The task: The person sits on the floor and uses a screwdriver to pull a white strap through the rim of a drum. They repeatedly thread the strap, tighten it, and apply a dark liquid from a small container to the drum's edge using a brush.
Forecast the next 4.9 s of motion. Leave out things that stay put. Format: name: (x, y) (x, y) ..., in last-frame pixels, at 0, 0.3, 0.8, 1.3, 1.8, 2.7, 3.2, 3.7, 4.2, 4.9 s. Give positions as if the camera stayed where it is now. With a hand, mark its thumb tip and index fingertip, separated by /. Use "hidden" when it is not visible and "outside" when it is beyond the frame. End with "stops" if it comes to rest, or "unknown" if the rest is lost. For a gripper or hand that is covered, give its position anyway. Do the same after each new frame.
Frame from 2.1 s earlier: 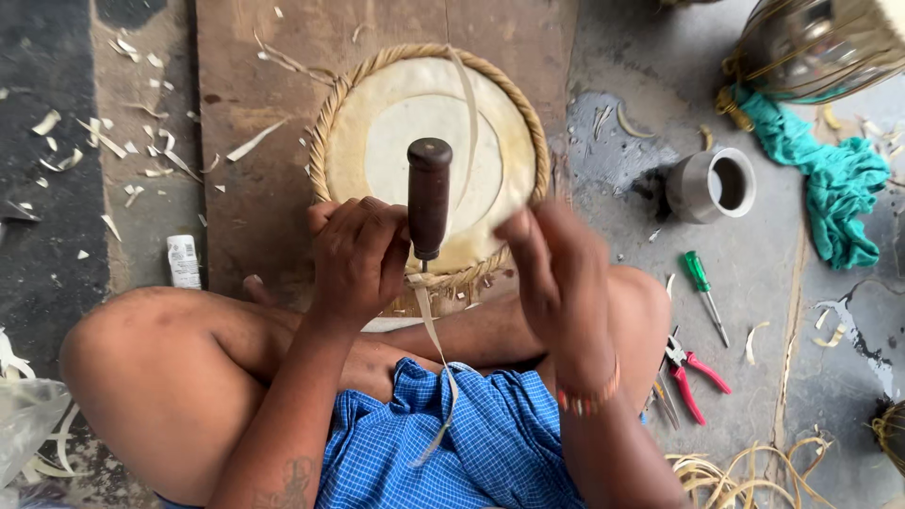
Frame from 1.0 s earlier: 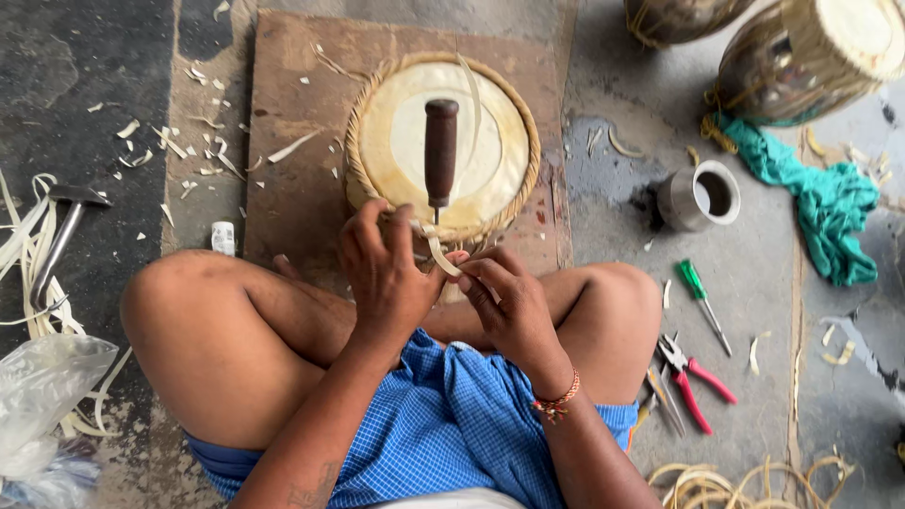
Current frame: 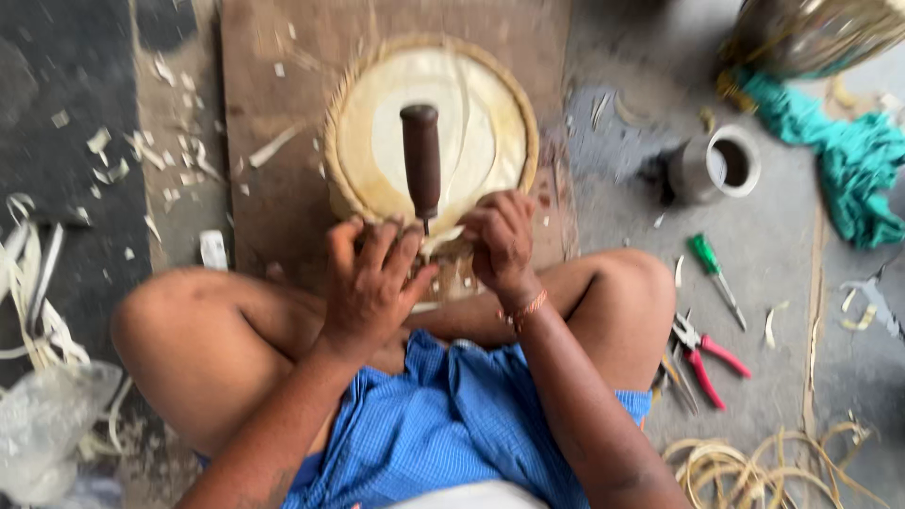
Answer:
drum with braided rim: (431, 144) (427, 153) (418, 165) (418, 165) (426, 145) (440, 145) (440, 145) (440, 145) (440, 145) (454, 135)
wooden-handled screwdriver (awl): (421, 163) (421, 163) (421, 163) (421, 163) (421, 163) (421, 163) (421, 163) (421, 163) (421, 163) (442, 145)
white rawhide strap: (444, 238) (440, 238) (419, 286) (412, 300) (421, 249) (421, 297) (432, 292) (428, 289) (432, 285) (466, 177)
left hand: (432, 263)/(418, 221) (433, 266)/(409, 229) (410, 271)/(390, 268) (416, 270)/(396, 259) (415, 247)/(422, 234) (415, 286)/(432, 278) (458, 298)/(458, 283) (455, 268)/(456, 262) (458, 272)/(459, 263) (442, 259)/(444, 225)
right hand: (464, 221)/(466, 215) (461, 227)/(464, 223) (418, 327)/(416, 311) (407, 338)/(407, 327) (423, 282)/(429, 279) (452, 323)/(451, 330) (470, 301)/(478, 290) (496, 277)/(501, 269) (488, 182)/(502, 160) (420, 110)/(427, 72)

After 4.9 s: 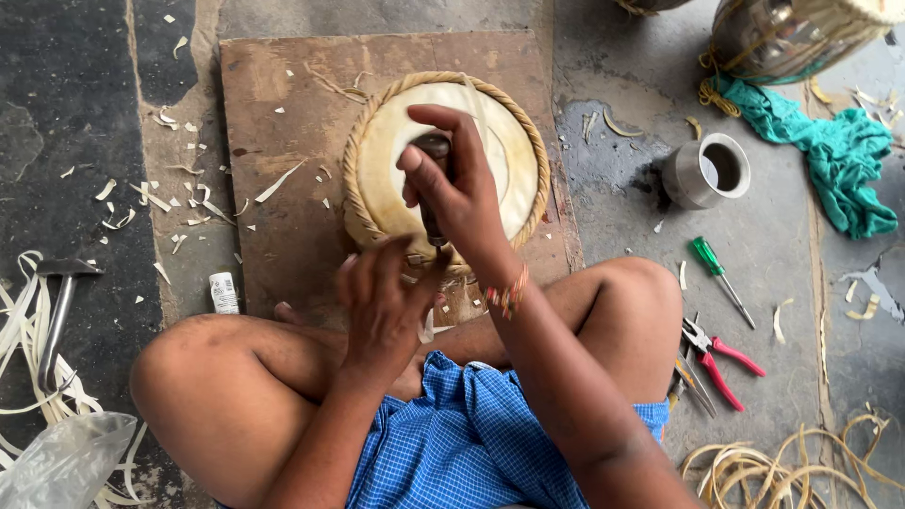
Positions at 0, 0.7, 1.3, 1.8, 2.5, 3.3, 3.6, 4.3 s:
drum with braided rim: (441, 173) (427, 171) (434, 183) (433, 184) (433, 181) (457, 159) (455, 174) (428, 168)
wooden-handled screwdriver (awl): (431, 184) (534, 12) hidden hidden (475, 303) (483, 273) (496, 265) (604, 201)
white rawhide strap: (427, 325) (427, 325) (427, 325) (427, 325) (515, 259) (477, 168) stops
left hand: (440, 292)/(439, 260) (426, 270)/(450, 256) (455, 306)/(444, 262) (460, 293)/(439, 258) (453, 288)/(443, 261) (470, 196)/(475, 179) (460, 192)/(468, 173) (444, 274)/(456, 242)
right hand: (409, 159)/(413, 122) outside (472, 373)/(450, 347) (444, 269)/(452, 241) (454, 270)/(455, 254) (482, 283)/(509, 259) (490, 279)/(510, 265) (673, 165)/(653, 147)

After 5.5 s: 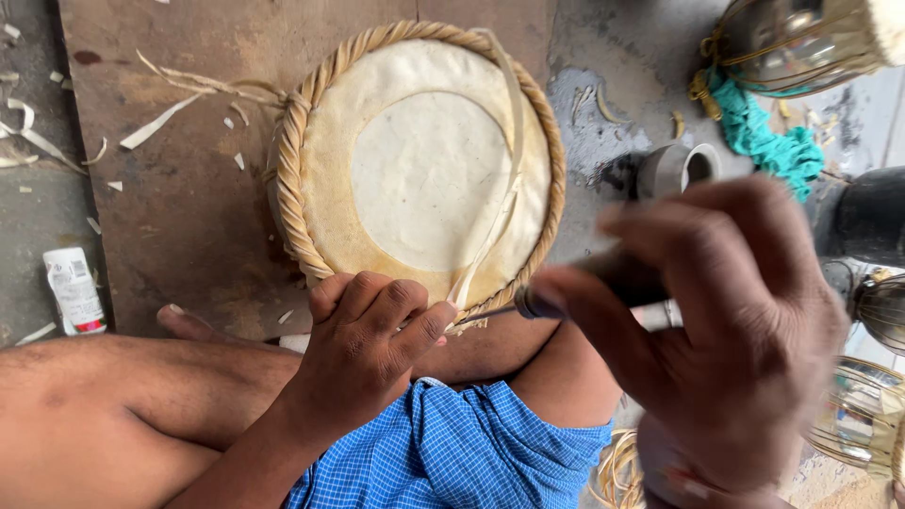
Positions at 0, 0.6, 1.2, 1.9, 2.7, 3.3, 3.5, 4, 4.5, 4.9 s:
drum with braided rim: (417, 173) (410, 199) (427, 248) (488, 295) (542, 374) (542, 374) (542, 374) (542, 374) (542, 374) (471, 278)
wooden-handled screwdriver (awl): (587, 286) (557, 389) (538, 382) (487, 412) (487, 422) (512, 416) (532, 436) (524, 460) (529, 471) (529, 471)
white rawhide strap: (505, 198) (505, 198) (505, 198) (505, 198) (554, 240) (517, 375) (559, 477) (531, 388) (498, 391) (429, 236)
left hand: (434, 332)/(454, 307) (453, 331)/(460, 312) (447, 328)/(458, 306) (443, 330)/(453, 305) (481, 259)/(483, 235) (496, 344)/(511, 340) (508, 391)/(544, 408) (486, 384)/(471, 363) (514, 422)/(484, 420) (415, 298)/(383, 300)
right hand: (554, 313)/(579, 231) (587, 465)/(556, 378) (559, 439)/(540, 361) (510, 442)/(482, 376) (505, 454)/(480, 372) (540, 415)/(507, 367) (553, 389)/(505, 382) (546, 439)/(535, 414) outside/(651, 487) (627, 501)/outside

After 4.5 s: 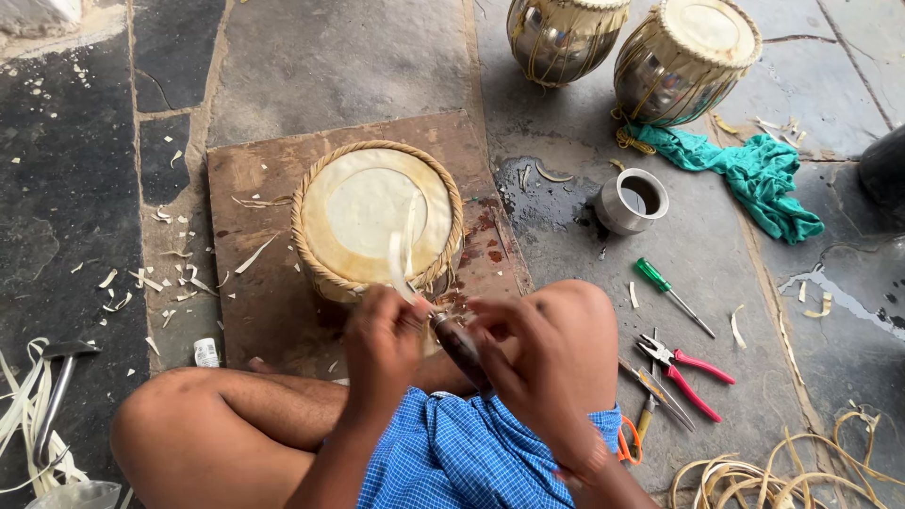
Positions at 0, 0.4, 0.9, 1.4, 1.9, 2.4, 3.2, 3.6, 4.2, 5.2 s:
drum with braided rim: (378, 226) (368, 212) (368, 201) (365, 200) (371, 208) (370, 215) (365, 200) (374, 211) (358, 197) (351, 195)
wooden-handled screwdriver (awl): (458, 351) (458, 351) (439, 347) (425, 351) (519, 392) (424, 400) (423, 376) (431, 398) (514, 327) (458, 328)
white rawhide strap: (399, 269) (366, 217) (373, 216) (391, 226) (422, 313) (402, 294) (419, 339) (391, 252) (444, 323) (403, 306)
left hand: (431, 306)/(416, 311) (376, 262)/(361, 269) (383, 265)/(366, 274) (396, 268)/(380, 276) (396, 275)/(390, 269) (386, 298)/(389, 282) (394, 305)/(385, 285) (396, 295)/(387, 280) (384, 306)/(397, 308) (398, 279)/(397, 260)
right hand: (478, 320)/(481, 290) (454, 288)/(443, 233) (437, 388)/(442, 318) (422, 389)/(428, 317) (521, 434)/(517, 368) (438, 377)/(427, 372) (427, 325)/(420, 333) (451, 386)/(440, 374) (513, 354)/(510, 309) (453, 336)/(456, 306)

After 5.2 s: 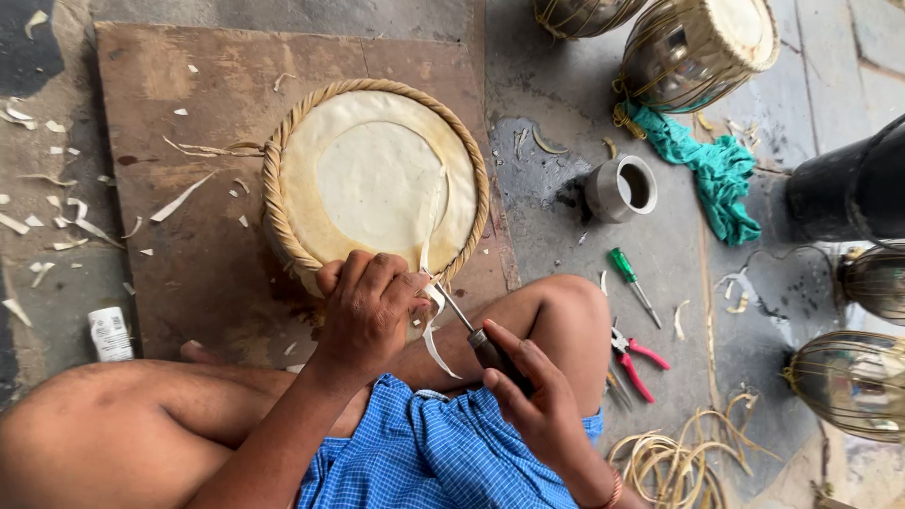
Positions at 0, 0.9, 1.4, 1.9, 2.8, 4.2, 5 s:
drum with braided rim: (376, 187) (435, 257) (443, 267) (448, 264) (437, 244) (441, 238) (448, 236)
wooden-handled screwdriver (awl): (489, 353) (491, 438) (491, 438) (487, 423) (499, 442) (508, 446) (433, 422)
white rawhide strap: (431, 332) (499, 342) (481, 356) (469, 354) (458, 357) (464, 326) (454, 357)
left hand: (426, 297)/(428, 274) (469, 344)/(483, 337) (511, 393)/(495, 392) (445, 322)/(427, 333) (460, 314)/(444, 321) (469, 324)/(454, 324) (436, 362)/(450, 329)
right hand: (489, 369)/(485, 324) (530, 346)/(493, 367) (514, 391)/(489, 362) (500, 473)/(508, 380) (515, 422)/(470, 377) (486, 332)/(503, 327) (466, 437)/(451, 423)

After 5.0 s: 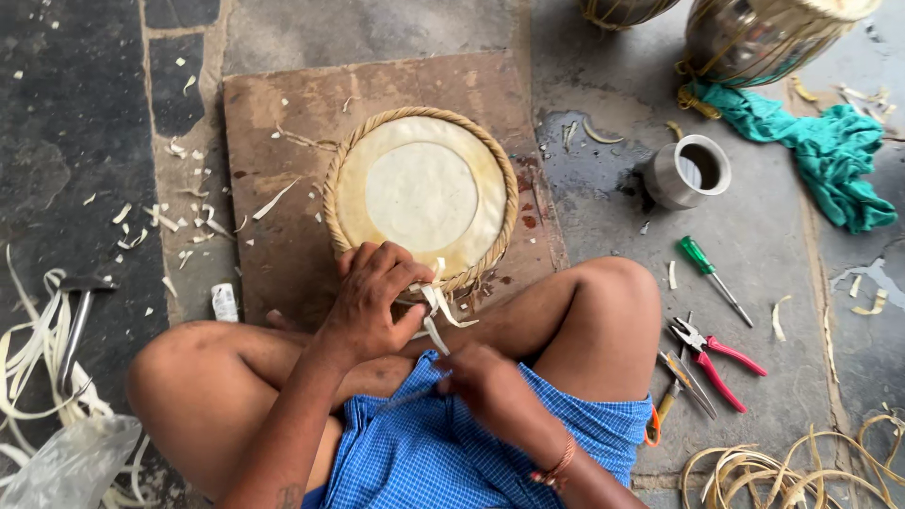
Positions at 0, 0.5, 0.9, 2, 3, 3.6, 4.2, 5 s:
drum with braided rim: (420, 201) (419, 195) (423, 195) (408, 200) (409, 196) (415, 197) (398, 194) (399, 194)
wooden-handled screwdriver (awl): (441, 385) (455, 365) stops
white rawhide strap: (437, 308) (441, 299) (444, 303) (475, 296) stops
small dark dabbing wad: hidden hidden hidden (665, 269) (690, 161) (723, 149) (493, 238) (492, 238)
left hand: (418, 309)/(427, 279) (423, 307)/(414, 276) (425, 302)/(422, 269) (409, 296)/(406, 283) (429, 289)/(425, 265) (447, 275)/(436, 256) (437, 282)/(434, 255) (453, 265)/(452, 257)
right hand: (449, 380)/(440, 370) (465, 329)/(457, 345) (472, 321)/(461, 343) (641, 319)/(642, 305) (703, 159)/(696, 149) (734, 135)/(731, 127) (498, 252)/(487, 233) (485, 235)/(478, 232)

